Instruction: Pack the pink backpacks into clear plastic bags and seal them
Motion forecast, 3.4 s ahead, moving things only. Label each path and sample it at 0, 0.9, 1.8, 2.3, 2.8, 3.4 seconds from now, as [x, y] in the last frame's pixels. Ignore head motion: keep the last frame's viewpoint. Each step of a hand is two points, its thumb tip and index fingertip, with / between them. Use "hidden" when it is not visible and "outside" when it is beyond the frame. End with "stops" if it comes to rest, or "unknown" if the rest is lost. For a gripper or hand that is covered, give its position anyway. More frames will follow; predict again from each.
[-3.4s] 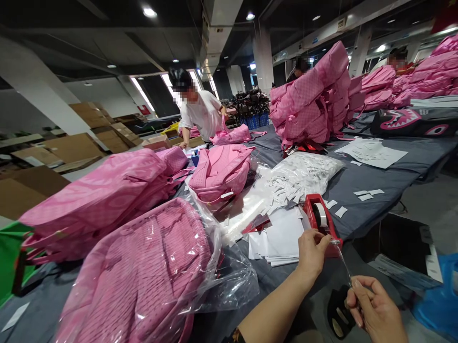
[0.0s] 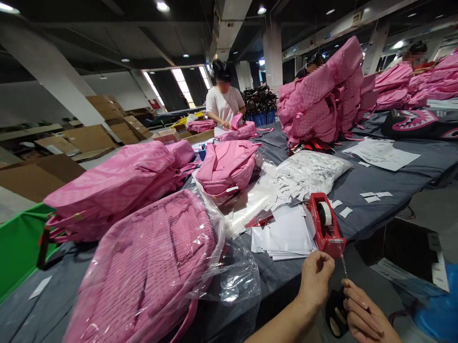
strip of clear tape: [344, 267] [345, 266] [346, 269] [350, 271] [350, 274] [349, 276]
left hand: [337, 259]/[333, 264] [350, 270]/[345, 275] [343, 252]/[341, 258] [342, 252]/[337, 259] [342, 250]/[337, 257] [346, 245]/[337, 255]
right hand: [355, 284]/[357, 298] [352, 289]/[365, 303] unknown

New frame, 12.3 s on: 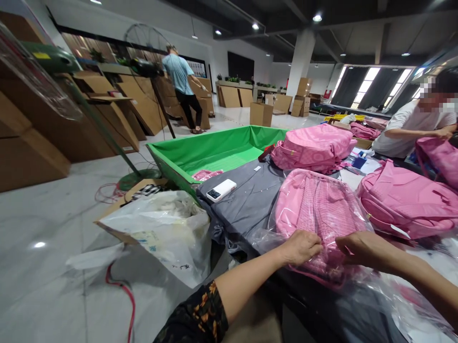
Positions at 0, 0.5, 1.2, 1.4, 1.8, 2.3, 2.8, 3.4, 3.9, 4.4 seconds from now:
pink backpack in clear plastic bag: [320, 224] [321, 226] [325, 227] [325, 226] [328, 229] [326, 226] stops
right hand: [347, 255]/[350, 256] [334, 263]/[342, 247] [348, 258]/[341, 240] [330, 266]/[330, 246] [347, 287]/[344, 271] [340, 295]/[326, 274] [424, 299]/[414, 292] unknown

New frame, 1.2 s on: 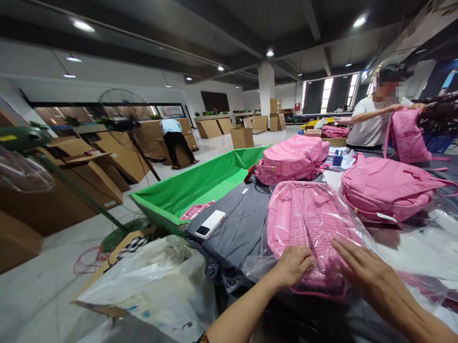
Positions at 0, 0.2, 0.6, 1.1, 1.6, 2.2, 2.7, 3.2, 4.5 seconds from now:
left hand: [311, 259]/[311, 268] [311, 257]/[312, 267] [309, 257]/[311, 265] [311, 256]/[312, 264] [311, 255]/[309, 264] [311, 254]/[311, 264] [311, 255]/[311, 264] [313, 255]/[311, 264] [270, 258]/[268, 255]
right hand: [340, 259]/[331, 242] [328, 274]/[325, 252] [347, 291]/[336, 276] [346, 302]/[326, 284] [419, 280]/[413, 275] unknown

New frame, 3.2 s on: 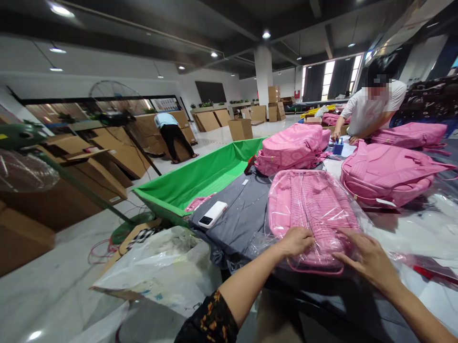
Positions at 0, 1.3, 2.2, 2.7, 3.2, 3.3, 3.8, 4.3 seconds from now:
left hand: [313, 239]/[311, 247] [271, 242]/[269, 240] [282, 244]/[275, 241] [281, 234]/[279, 236] [283, 235]/[277, 237] stops
right hand: [334, 254]/[334, 231] [327, 259]/[319, 240] [329, 259]/[320, 239] [349, 247]/[340, 232] unknown

